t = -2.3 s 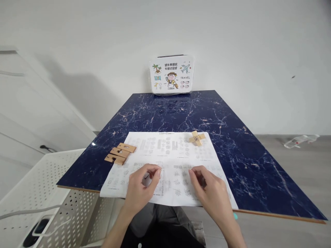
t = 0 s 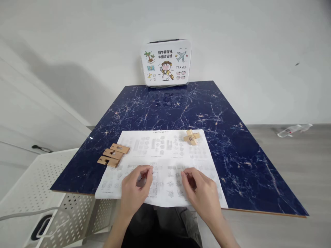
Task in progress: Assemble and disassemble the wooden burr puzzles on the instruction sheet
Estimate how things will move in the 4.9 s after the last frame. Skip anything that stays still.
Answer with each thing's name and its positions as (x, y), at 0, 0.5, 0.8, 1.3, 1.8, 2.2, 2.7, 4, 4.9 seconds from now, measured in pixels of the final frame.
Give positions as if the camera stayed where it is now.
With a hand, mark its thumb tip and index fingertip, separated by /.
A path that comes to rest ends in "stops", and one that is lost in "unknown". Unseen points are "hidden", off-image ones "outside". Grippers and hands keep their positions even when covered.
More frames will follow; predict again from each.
brown wooden puzzle piece with closed slot: (120, 148) (120, 148) (120, 148) (120, 148) (122, 150) (131, 157) (172, 176) (173, 164) (172, 163)
brown notched wooden puzzle piece: (108, 161) (108, 161) (108, 161) (108, 161) hidden hidden hidden (152, 174) (142, 166)
brown notched wooden puzzle piece: (113, 154) (113, 154) (113, 154) (113, 154) (117, 157) (124, 165) (158, 186) (136, 206) (136, 206)
left hand: (151, 171)/(152, 171) (152, 174)/(153, 174) (150, 175)/(152, 176) (132, 171)/(130, 165) (126, 157)/(118, 147) (133, 163)/(127, 151) (172, 188)/(169, 164) (158, 186)/(149, 164) (138, 173)/(137, 180)
right hand: (184, 174)/(183, 178) (183, 175)/(183, 179) (182, 176)/(183, 180) (181, 178)/(183, 181) (180, 177)/(183, 181) (181, 178)/(183, 181) (180, 176)/(182, 180) (175, 174)/(178, 178) (174, 173)/(178, 178)

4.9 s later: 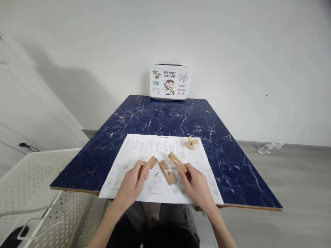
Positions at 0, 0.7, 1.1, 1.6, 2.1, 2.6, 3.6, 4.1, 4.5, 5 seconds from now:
brown wooden puzzle piece with closed slot: (177, 163) (174, 161) (174, 162) (172, 164) (167, 168) (166, 168) (148, 156) (146, 155) (144, 156) (141, 156)
brown notched wooden puzzle piece: (149, 165) (168, 167) (167, 167) (165, 168) (166, 167) (166, 166) (148, 160) (146, 158) (145, 159) (142, 156)
brown notched wooden puzzle piece: (168, 172) (168, 172) (168, 172) (168, 172) (168, 172) (168, 172) (160, 176) (161, 172) (159, 165) (141, 162)
left hand: (149, 167)/(147, 175) (166, 168)/(168, 173) (165, 169)/(170, 169) (164, 167)/(168, 173) (162, 166)/(161, 175) (164, 167)/(165, 174) (147, 161)/(149, 164) (145, 160)/(148, 162) (145, 158)/(146, 164) (141, 157)/(140, 167)
right hand: (180, 170)/(182, 176) (177, 169)/(174, 171) (179, 171)/(174, 166) (176, 173)/(172, 167) (172, 177)/(169, 171) (172, 177)/(168, 171) (162, 182)/(167, 173) (170, 176)/(167, 172) (169, 169)/(164, 171) (154, 165)/(155, 162)

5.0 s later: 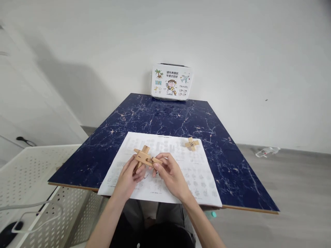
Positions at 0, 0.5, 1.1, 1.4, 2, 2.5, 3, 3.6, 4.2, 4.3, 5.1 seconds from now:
brown wooden puzzle piece with closed slot: (142, 154) (140, 153) (144, 154) (147, 158) (152, 160) (154, 156) (154, 162) (154, 164) (162, 164) (163, 164) (196, 163)
brown notched wooden puzzle piece: (143, 154) (141, 155) (146, 156) (148, 156) (151, 161) (153, 159) (153, 164) (153, 166) (161, 165) (162, 166) (196, 163)
brown notched wooden puzzle piece: (147, 159) (143, 161) (145, 163) (146, 161) (151, 160) (155, 158) (154, 163) (154, 165) (162, 162) (163, 163) (195, 163)
left hand: (143, 155)/(140, 165) (141, 156)/(140, 167) (145, 159)/(143, 171) (147, 160)/(142, 174) (148, 163)/(149, 177) (149, 164)/(150, 173) (148, 167)/(149, 174) (148, 170)/(147, 179) (157, 166)/(155, 177) (157, 167)/(153, 177) (132, 162)/(132, 165)
right hand: (155, 163)/(156, 161) (153, 163)/(152, 162) (154, 164)/(153, 166) (155, 162)/(154, 166) (158, 162)/(156, 163) (161, 161)/(158, 163) (161, 167)/(158, 170) (161, 169)/(159, 175) (167, 168)/(164, 173) (168, 168)/(164, 173) (201, 167)/(198, 179)

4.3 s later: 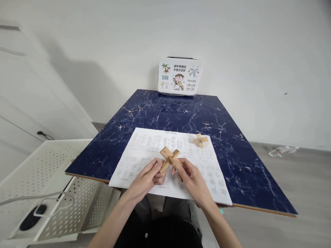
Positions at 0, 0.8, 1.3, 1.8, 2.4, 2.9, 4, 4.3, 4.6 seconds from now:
brown wooden puzzle piece with closed slot: (170, 159) (204, 159) (207, 151) (207, 151) (207, 151) (207, 151) (218, 154) (216, 152) (216, 152)
brown notched wooden puzzle piece: (170, 161) (204, 159) (207, 152) (207, 152) (207, 152) (207, 152) (220, 151) (215, 152) (215, 152)
brown notched wooden puzzle piece: (171, 158) (204, 158) (207, 152) (207, 152) (207, 152) (207, 152) (219, 154) (216, 153) (216, 153)
pale wooden burr puzzle: (201, 140) (201, 140) (201, 140) (201, 140) (201, 140) (201, 140) (198, 139) (192, 144) (175, 161)
left hand: (165, 162)/(161, 171) (140, 156)/(140, 159) (137, 157)/(137, 160) (137, 158)/(137, 160) (138, 156)/(137, 158) (138, 156)/(137, 158) (137, 158)/(137, 160) (137, 158)/(137, 160) (150, 165)/(151, 160)
right hand: (176, 163)/(172, 167) (210, 163)/(207, 175) (200, 170)/(198, 178) (201, 166)/(204, 165) (198, 170)/(196, 175) (198, 170)/(196, 175) (192, 148)/(201, 136) (191, 152)/(193, 146) (185, 163)/(183, 166)

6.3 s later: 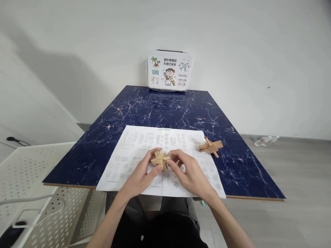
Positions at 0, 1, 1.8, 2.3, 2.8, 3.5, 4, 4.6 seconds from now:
pale wooden burr puzzle: (161, 161) (154, 162) (155, 161) (153, 153) (161, 159) (173, 154) (172, 151) (168, 145)
left hand: (162, 164)/(163, 150) (151, 160)/(160, 151) (150, 153)/(158, 157) (147, 150)/(153, 157) (153, 158)/(161, 149) (167, 158)/(164, 158) (174, 158)/(170, 148) (170, 146)/(170, 144)
right hand: (168, 162)/(167, 160) (162, 161)/(157, 157) (165, 162)/(162, 161) (175, 158)/(175, 155) (171, 160)/(169, 162) (182, 154)/(180, 151) (185, 156)/(178, 149) (186, 155)/(180, 148)

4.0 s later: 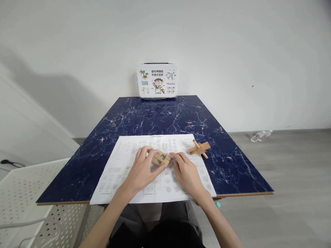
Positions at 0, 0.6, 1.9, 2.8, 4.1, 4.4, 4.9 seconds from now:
pale wooden burr puzzle: (161, 158) (158, 153) (118, 151) (118, 147) (115, 148) stops
left hand: (165, 165)/(161, 155) (162, 154)/(162, 151) (122, 155)/(119, 146) (125, 148)/(122, 142) (135, 186)/(137, 184) (136, 185)/(138, 182) (133, 185)/(135, 182)
right hand: (175, 161)/(169, 155) (177, 160)/(171, 155) (174, 164)/(171, 158) (174, 165)/(171, 158) (189, 171)/(188, 171) stops

